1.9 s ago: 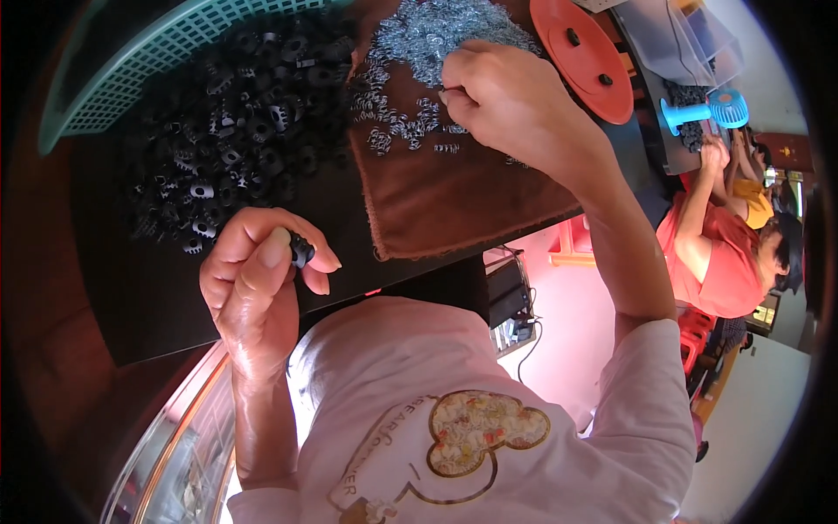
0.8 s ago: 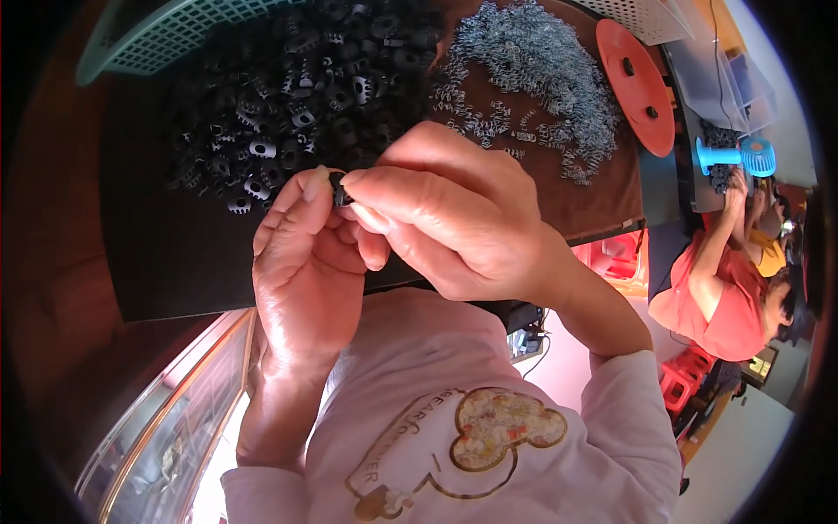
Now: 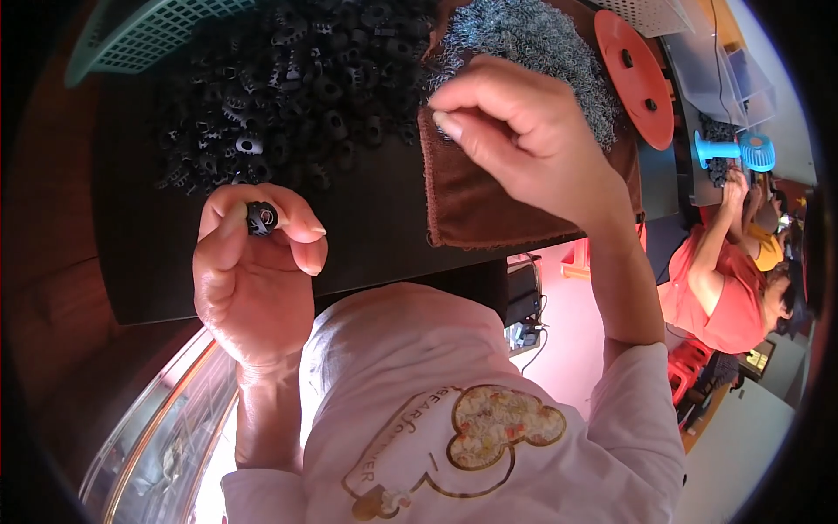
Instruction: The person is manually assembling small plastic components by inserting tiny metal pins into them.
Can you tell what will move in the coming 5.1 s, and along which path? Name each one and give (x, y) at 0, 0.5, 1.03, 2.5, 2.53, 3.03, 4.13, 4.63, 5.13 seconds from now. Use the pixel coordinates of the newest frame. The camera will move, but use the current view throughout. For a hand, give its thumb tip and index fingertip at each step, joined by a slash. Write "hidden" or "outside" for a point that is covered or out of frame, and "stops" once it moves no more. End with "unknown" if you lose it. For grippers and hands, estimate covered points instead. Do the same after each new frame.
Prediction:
black plastic cord lock housing: (261, 219) (271, 222) (281, 222) (376, 185) (380, 184) (409, 192) (405, 207) (411, 195) (434, 198)
small metal spring: (266, 216) (278, 221) (288, 220) (384, 184) (388, 183) hidden hidden hidden hidden
black plastic plunger: hidden hidden hidden (418, 183) (418, 183) (424, 190) (417, 206) (420, 196) (437, 178)
left hand: (219, 221)/(269, 217) (231, 220)/(278, 216) (242, 218)/(288, 215) (327, 175)/(378, 173) (330, 175)/(381, 172) (374, 190)/(404, 185) (391, 215)/(405, 199) (387, 200)/(412, 196) (415, 210)/(435, 200)
right hand: (450, 120)/(445, 112) (419, 165)/(426, 150) (424, 174)/(427, 165) (446, 190)/(448, 174) (446, 189)/(447, 174) (444, 197)/(440, 182) (439, 212)/(449, 215) (448, 193)/(435, 175) (432, 241)/(438, 155)

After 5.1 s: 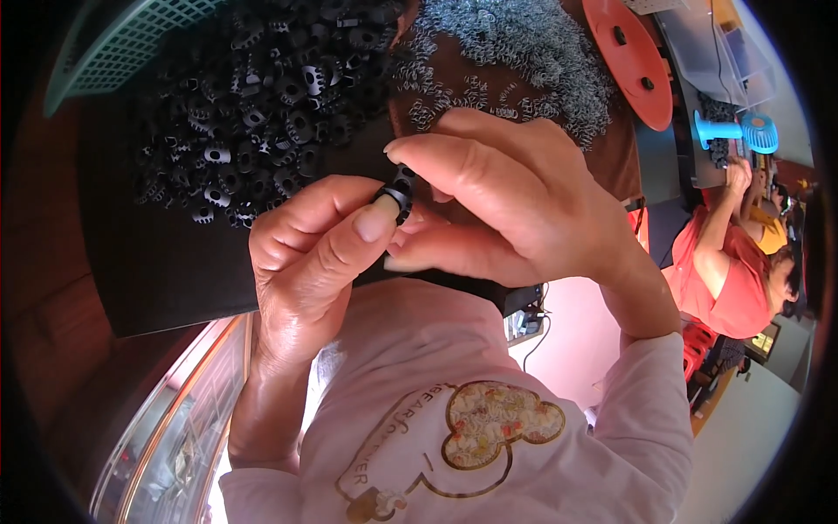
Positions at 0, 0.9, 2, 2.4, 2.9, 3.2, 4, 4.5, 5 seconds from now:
black plastic cord lock housing: (395, 202) (518, 160) (641, 58) stops
black plastic plunger: (403, 177) (529, 138) hidden hidden hidden hidden hidden hidden hidden
black plastic cord lock housing: hidden hidden hidden hidden (371, 189) (347, 190) (374, 208) (379, 210) (382, 210)
left hand: (378, 214)/(403, 200) (396, 225)/(427, 215) (393, 220)/(422, 223) (386, 214)/(411, 219) (349, 201)/(371, 173) (307, 190)/(348, 172) (332, 203)/(370, 196) (340, 203)/(376, 192) unknown
right hand: (405, 244)/(400, 152) (508, 167)/(533, 108) (399, 124)/(384, 99) (412, 127)/(398, 104) (407, 213)/(432, 191) (480, 125)/(488, 119) (518, 100)/(519, 90) (530, 88)/(533, 83) (525, 85)/(521, 76)

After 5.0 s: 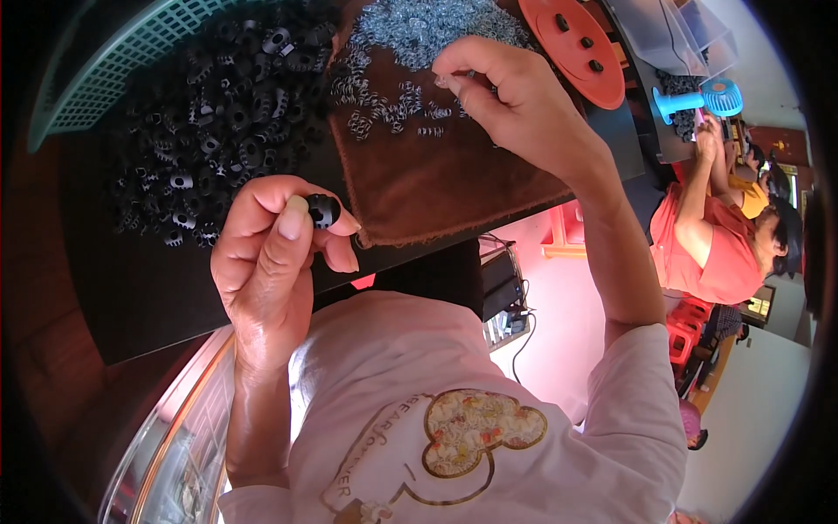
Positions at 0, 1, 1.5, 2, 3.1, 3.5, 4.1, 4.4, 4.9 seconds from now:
black plastic cord lock housing: (322, 211) (327, 212) (328, 211) (320, 208) (298, 204) (308, 217) (302, 226) (299, 222) (299, 218)
small metal spring: hidden hidden hidden (409, 89) (303, 202) (315, 215) (310, 226) (308, 221) (308, 215)
right hand: (458, 81)/(454, 72) (451, 96)/(456, 90) (434, 109)/(424, 94) (427, 101)/(438, 97) (324, 203)/(341, 192) (328, 189)/(338, 180) (347, 139)/(338, 124) (341, 140)/(345, 125) (353, 196)/(350, 172)

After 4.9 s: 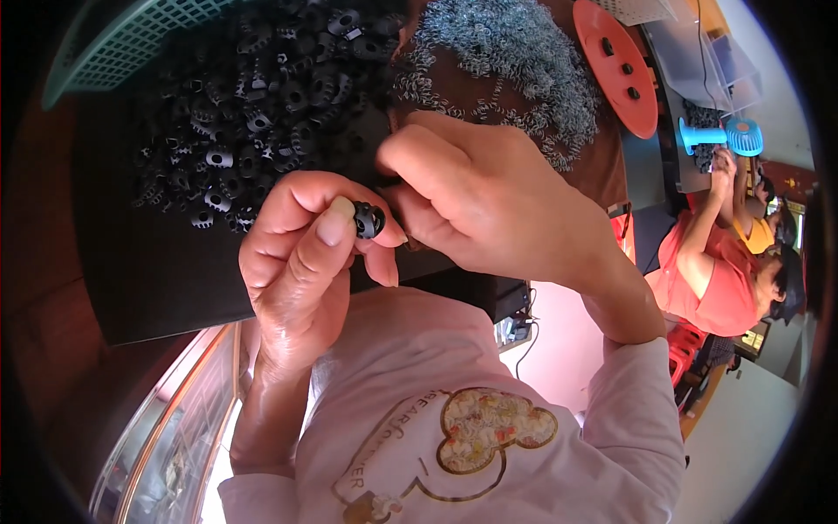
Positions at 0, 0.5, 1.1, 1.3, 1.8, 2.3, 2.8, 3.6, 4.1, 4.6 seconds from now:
black plastic cord lock housing: (367, 220) (369, 210) (372, 208) (373, 210) (376, 211) (378, 232) (378, 220) (377, 224) (381, 212) (391, 223)
black plastic plunger: (388, 181) (399, 203) (391, 204) (392, 206) (392, 210) (391, 231) (391, 218) (389, 225) (394, 212) (405, 219)
left hand: (329, 210)/(365, 205) (328, 202)/(364, 193) (333, 201)/(364, 189) (333, 202)/(366, 191) (343, 205)/(367, 200) (350, 230)/(364, 222) (352, 205)/(365, 201) (353, 209)/(366, 209) (354, 197)/(373, 202) (368, 219)/(381, 216)
right hand: (412, 200)/(416, 177) (422, 210)/(405, 187) (415, 215)/(415, 202) (416, 213)/(422, 208) (418, 215)/(425, 216) (417, 234)/(421, 229) (406, 228)/(408, 199) (402, 237)/(404, 200) (411, 227)/(408, 195) (425, 222)/(423, 206)

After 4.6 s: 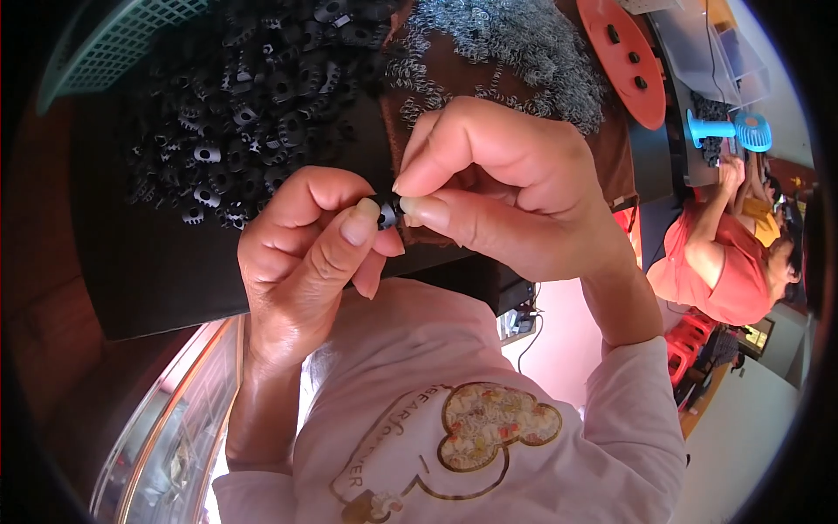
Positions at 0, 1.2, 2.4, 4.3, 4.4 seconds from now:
black plastic cord lock housing: (384, 212) (400, 220) (404, 213) (400, 198) (400, 197)
black plastic plunger: (398, 208) (411, 219) (407, 206) (389, 170) (390, 168)
left hand: (359, 209)/(373, 206) (376, 216)/(386, 210) (360, 204)/(375, 193) (359, 202)/(387, 195) (358, 202)/(388, 195)
right hand: (419, 211)/(417, 194) (426, 223)/(406, 191) (433, 214)/(428, 194) (406, 189)/(415, 164) (404, 195)/(414, 160)

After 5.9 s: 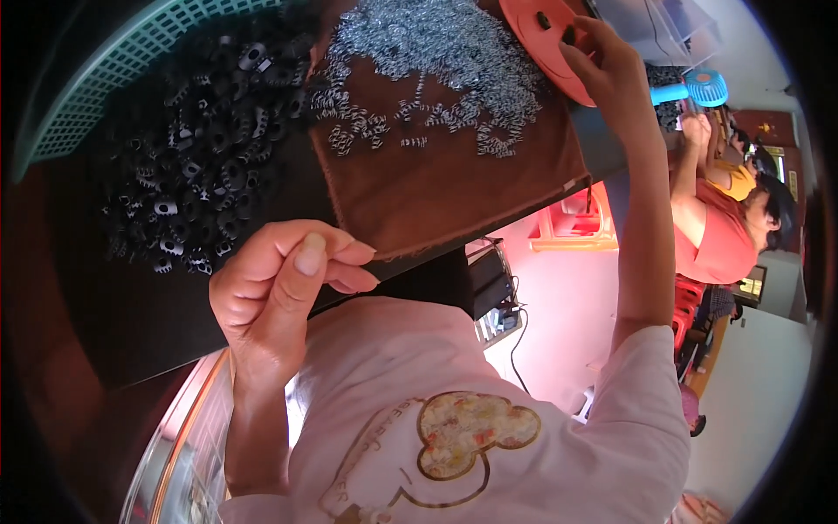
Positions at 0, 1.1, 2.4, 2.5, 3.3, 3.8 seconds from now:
black plastic cord lock housing: (570, 35) (550, 23) stops
black plastic cord lock housing: hidden hidden (286, 238) (284, 238) (316, 240) (321, 243)
left hand: (308, 242)/(342, 241) (321, 253)/(343, 249) (265, 244)/(294, 225) (262, 243)/(295, 229) (304, 245)/(312, 232) (307, 248)/(316, 233)
right hand: (568, 45)/(574, 25) (320, 103)/(301, 88) (340, 234)/(328, 208) (349, 228)/(331, 200) (429, 114)/(429, 108) (422, 108)/(414, 97)

